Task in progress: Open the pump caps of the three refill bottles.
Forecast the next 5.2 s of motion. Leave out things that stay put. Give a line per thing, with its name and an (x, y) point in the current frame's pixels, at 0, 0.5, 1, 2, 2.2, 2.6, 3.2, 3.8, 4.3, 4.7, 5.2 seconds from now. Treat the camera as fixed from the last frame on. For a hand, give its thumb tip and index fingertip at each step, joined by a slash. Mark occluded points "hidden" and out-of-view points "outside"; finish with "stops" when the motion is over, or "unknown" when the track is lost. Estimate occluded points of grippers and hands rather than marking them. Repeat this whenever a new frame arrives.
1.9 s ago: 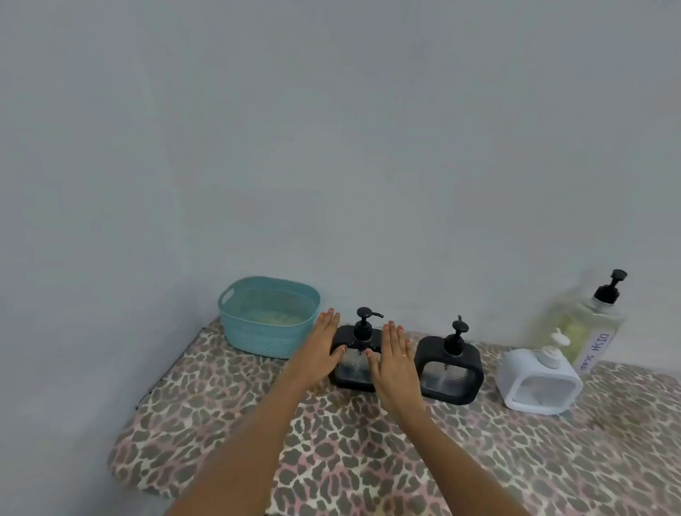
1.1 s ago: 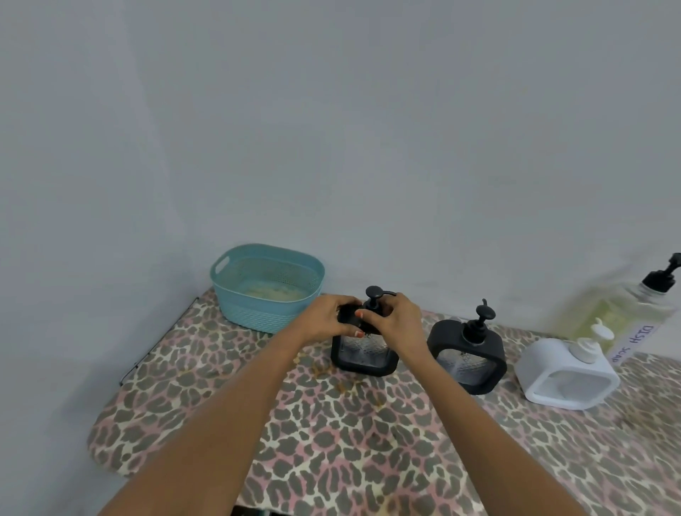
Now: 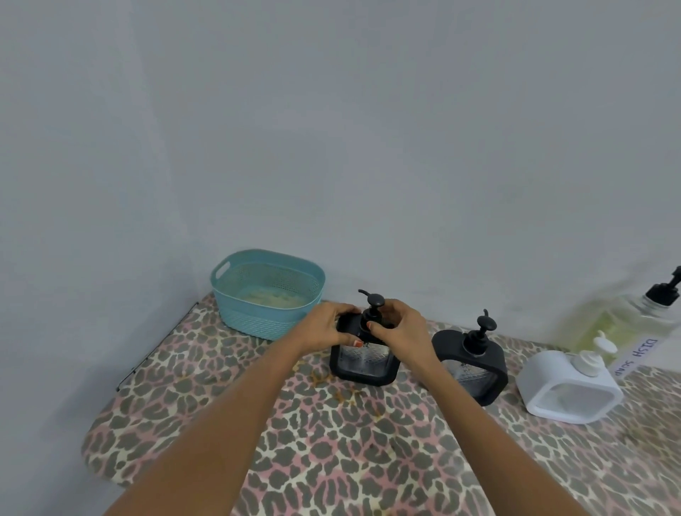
black dispenser pump with short tube: (372, 315) (371, 315) (371, 314) (373, 312) (376, 305) (395, 269) (378, 338) (354, 418) stops
left hand: (361, 342)/(361, 310) (362, 343)/(362, 310) (362, 343)/(363, 310) (362, 344)/(363, 311) (362, 344)/(363, 310) (363, 345)/(363, 314) (362, 342)/(362, 313) (361, 344)/(361, 313) (364, 340)/(361, 309) (372, 335)/(366, 292) (453, 345)/(446, 305)
right hand: (368, 322)/(371, 305) (369, 323)/(375, 301) (366, 323)/(380, 302) (364, 318)/(373, 304) (370, 308)/(378, 294) (388, 270)/(398, 256) (375, 329)/(387, 320) (350, 402)/(353, 416) (361, 395)/(359, 410) (381, 389)/(378, 402) (485, 346)/(493, 348)

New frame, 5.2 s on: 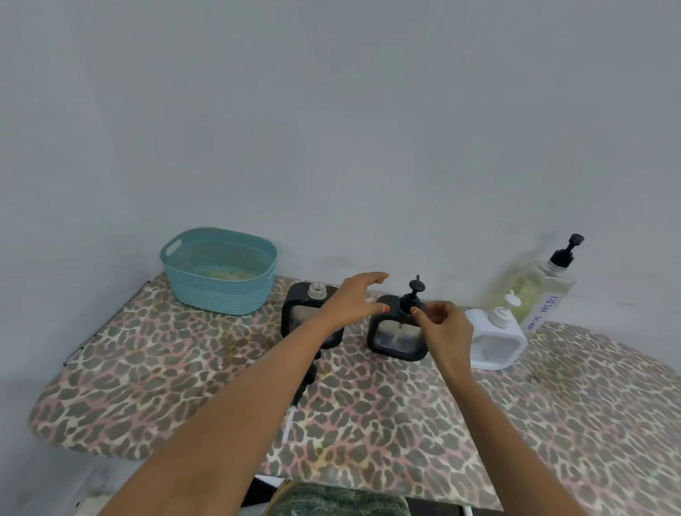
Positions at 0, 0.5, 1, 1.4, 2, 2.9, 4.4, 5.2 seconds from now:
black dispenser pump with short tube: (411, 301) (414, 300) (413, 301) (413, 301) (413, 302) (413, 299) (452, 249) (402, 384)
left hand: (389, 306)/(385, 272) (403, 323)/(400, 300) (401, 327)/(399, 297) stops
right hand: (415, 305)/(422, 306) (396, 303)/(409, 298) (402, 310)/(403, 294) (395, 304)/(415, 290) (393, 306)/(415, 290) (404, 308)/(421, 291) (442, 249)/(455, 235) (392, 372)/(400, 380)

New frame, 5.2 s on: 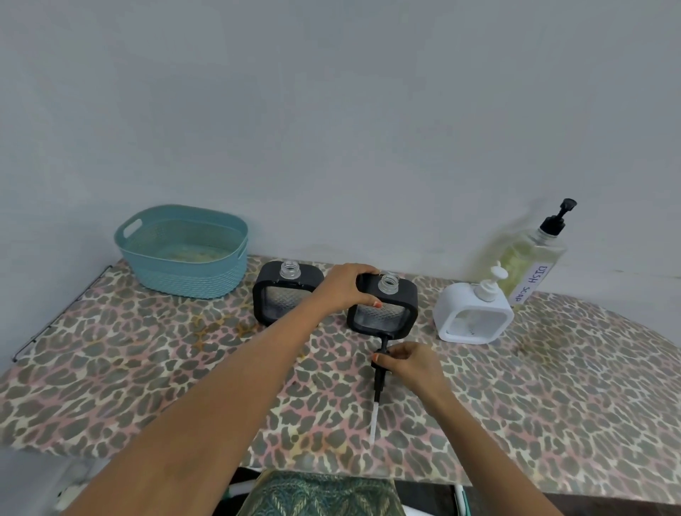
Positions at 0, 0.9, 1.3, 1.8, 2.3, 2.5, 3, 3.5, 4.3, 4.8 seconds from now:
black dispenser pump with short tube: (381, 365) (379, 370) (389, 380) stops
left hand: (381, 305)/(377, 270) (384, 300)/(378, 261) (407, 286)/(404, 251) (469, 305)/(465, 277) (474, 312)/(467, 299) (474, 311)/(471, 290) stops
right hand: (371, 353)/(380, 360) (381, 343)/(388, 355) (445, 323)/(448, 334) (481, 288)/(493, 281) (478, 290)/(482, 286) (479, 294)/(477, 277) (479, 292)/(488, 269) (478, 290)/(500, 272) (474, 287)/(491, 278) (480, 289)/(494, 276)

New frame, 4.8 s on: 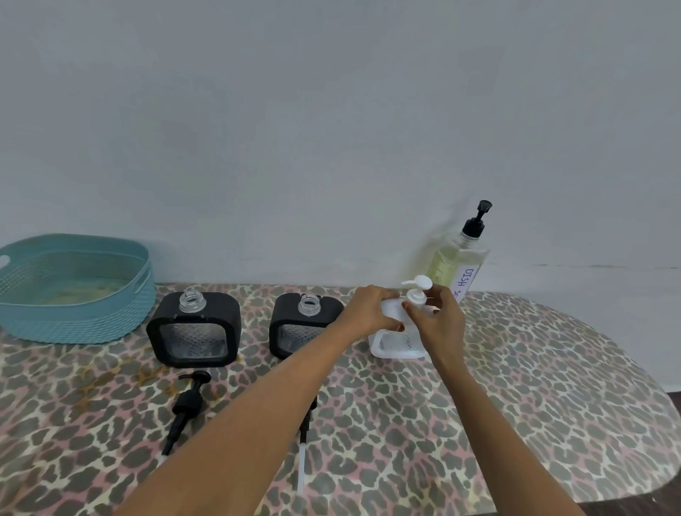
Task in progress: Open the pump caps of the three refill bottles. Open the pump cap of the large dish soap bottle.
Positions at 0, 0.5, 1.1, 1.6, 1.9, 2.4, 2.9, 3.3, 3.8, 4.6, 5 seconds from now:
white dispenser pump: (416, 297) (444, 259) (457, 283) (415, 389) (409, 392) (412, 404) stops
large clear dish soap bottle: (454, 270) (454, 270) (454, 270) (454, 270) (454, 270) (454, 270) (454, 270) (452, 275) (458, 277) (466, 284) (392, 401)
large black pump with long tube: (473, 227) (473, 227) (473, 227) (473, 227) (473, 227) (473, 227) (473, 227) (473, 227) (478, 234) (504, 182) (423, 313)
left hand: (403, 327)/(401, 297) (403, 330)/(398, 297) (404, 331)/(402, 297) (403, 331)/(401, 295) (403, 331)/(401, 295) (409, 327)/(409, 300) (447, 271)/(428, 254) (469, 260)/(440, 231) (470, 270)/(450, 240) (485, 258)/(454, 203) (406, 385)/(386, 320)
right hand: (406, 300)/(420, 286) (436, 261)/(452, 246) (447, 283)/(463, 274) (402, 380)/(417, 377) (396, 385)/(410, 380) (417, 370)/(429, 375) (477, 282)/(490, 276) (457, 280)/(465, 254) (456, 285)/(469, 260) (456, 289)/(480, 245) (382, 408)/(407, 351)

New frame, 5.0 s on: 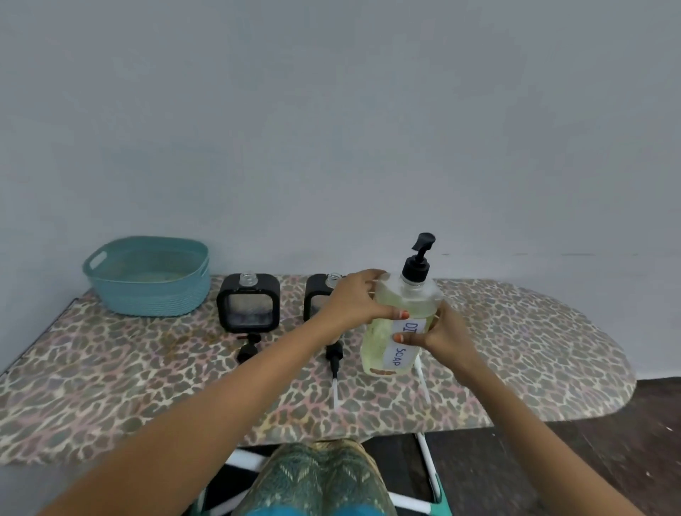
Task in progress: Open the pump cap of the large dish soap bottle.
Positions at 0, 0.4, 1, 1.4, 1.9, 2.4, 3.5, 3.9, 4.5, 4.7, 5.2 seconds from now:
large clear dish soap bottle: (398, 329) (378, 350) stops
large black pump with long tube: (416, 268) (391, 296) (395, 293) (395, 293) (393, 293) (390, 292) (391, 292) (393, 292) (393, 291) (391, 293) (427, 258)
left hand: (407, 314)/(392, 279) (383, 344)/(377, 307) (400, 335)/(382, 296) stops
right hand: (392, 336)/(408, 301) (374, 364)/(391, 325) (375, 295)/(386, 292) (377, 298)/(388, 298) (385, 309)/(377, 294) (383, 304)/(385, 272) (381, 300)/(393, 281) (372, 296)/(392, 276) (376, 295)/(399, 272) (385, 301)/(393, 275) (412, 262)/(422, 247)

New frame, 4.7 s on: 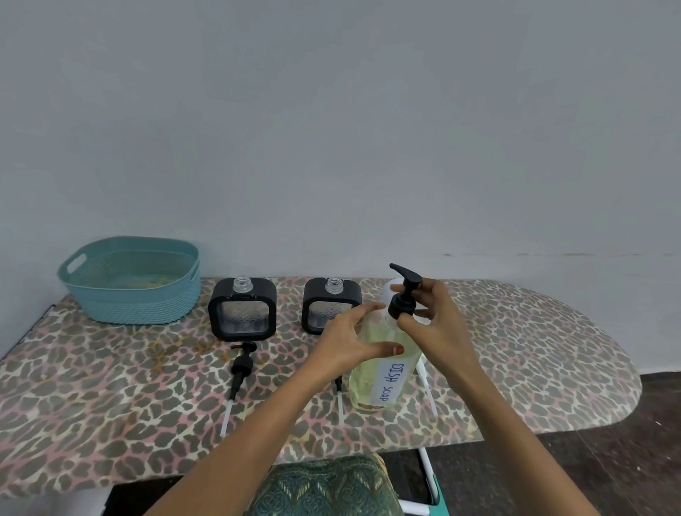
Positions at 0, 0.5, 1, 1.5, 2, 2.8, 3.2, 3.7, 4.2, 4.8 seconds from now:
large clear dish soap bottle: (385, 363) (385, 362) (387, 363) (387, 364) (387, 362) (392, 360) (393, 359) (403, 358) (393, 360) (386, 362)
large black pump with long tube: (402, 304) (445, 268) (529, 263) (596, 254) (628, 247) (625, 325) (571, 380) (563, 388) (534, 391) (534, 391)
left hand: (408, 351)/(390, 304) (408, 353)/(388, 307) (408, 354)/(391, 308) (409, 354)/(392, 308) (401, 352)/(390, 306) (406, 355)/(396, 308) (393, 351)/(392, 308) (416, 359)/(395, 307) (402, 353)/(393, 307) (408, 352)/(390, 308)
right hand: (394, 312)/(403, 284) (426, 270)/(436, 254) (508, 258)/(519, 245) (571, 249)/(566, 233) (609, 241)/(601, 225) (609, 311)/(606, 309) (554, 366)/(551, 379) (540, 371)/(551, 399) (520, 358)/(520, 362) (381, 381)/(383, 333)

